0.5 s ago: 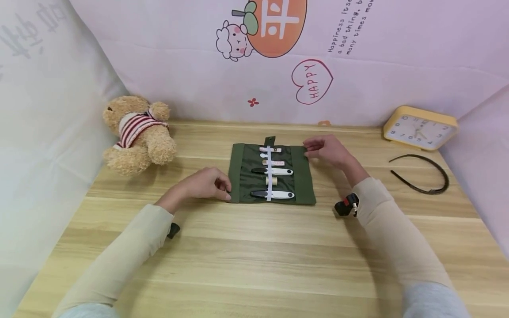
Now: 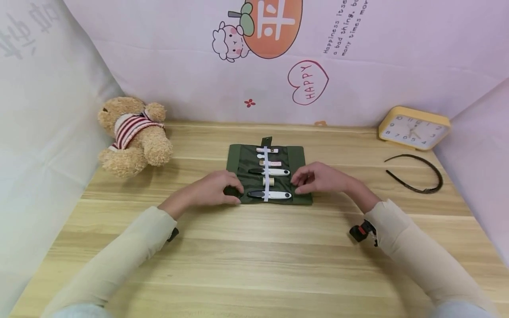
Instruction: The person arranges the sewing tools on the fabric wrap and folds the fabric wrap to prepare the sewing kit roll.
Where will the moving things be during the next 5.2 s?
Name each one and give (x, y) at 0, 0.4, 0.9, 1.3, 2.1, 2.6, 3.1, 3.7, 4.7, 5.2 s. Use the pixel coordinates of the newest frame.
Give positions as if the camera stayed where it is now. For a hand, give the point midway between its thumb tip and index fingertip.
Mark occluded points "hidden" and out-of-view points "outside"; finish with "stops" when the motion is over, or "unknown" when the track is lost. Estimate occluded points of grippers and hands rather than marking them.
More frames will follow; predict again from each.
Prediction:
green fabric sewing kit wrap: (268, 175) (268, 175) (267, 174) (267, 174) (265, 172) (265, 173) (266, 174) (266, 175) (268, 186) (271, 181)
left hand: (247, 199) (247, 202) (246, 198) (244, 195) (242, 172) (243, 173) (262, 184) (265, 187) (266, 190) (265, 177)
right hand: (300, 189) (302, 202) (304, 202) (304, 200) (304, 172) (297, 176) (297, 177) (279, 188) (280, 185) (282, 174)

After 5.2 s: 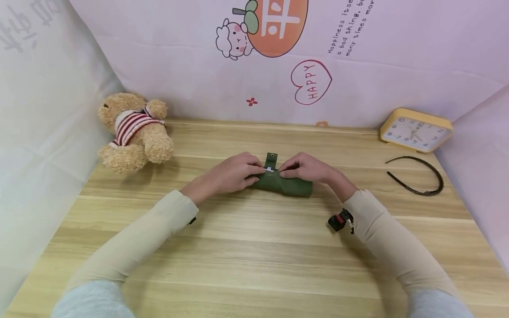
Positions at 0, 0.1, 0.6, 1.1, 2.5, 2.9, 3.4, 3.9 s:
right hand: (284, 174) (284, 174) (281, 178) (281, 168) (277, 162) (277, 165) (277, 167) (275, 171)

